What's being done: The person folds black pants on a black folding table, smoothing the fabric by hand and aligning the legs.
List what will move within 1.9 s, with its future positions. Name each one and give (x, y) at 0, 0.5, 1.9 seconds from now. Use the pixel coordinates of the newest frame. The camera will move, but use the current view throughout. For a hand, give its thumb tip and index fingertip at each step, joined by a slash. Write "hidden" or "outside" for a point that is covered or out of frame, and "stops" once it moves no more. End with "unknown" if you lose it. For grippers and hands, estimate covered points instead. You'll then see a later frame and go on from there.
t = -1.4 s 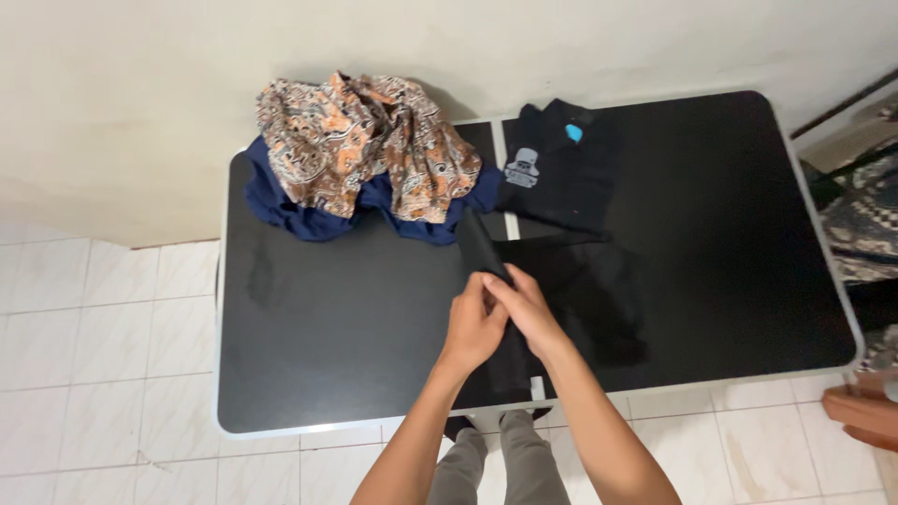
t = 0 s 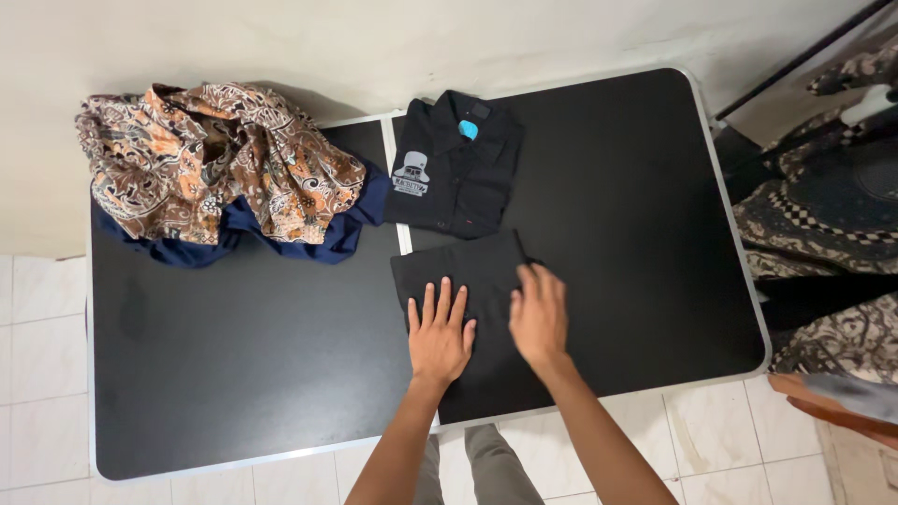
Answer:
left hand: (471, 321)/(462, 287) (462, 322)/(438, 287) (454, 319)/(430, 316)
right hand: (514, 296)/(520, 267) (477, 316)/(485, 272) (479, 305)/(436, 263)

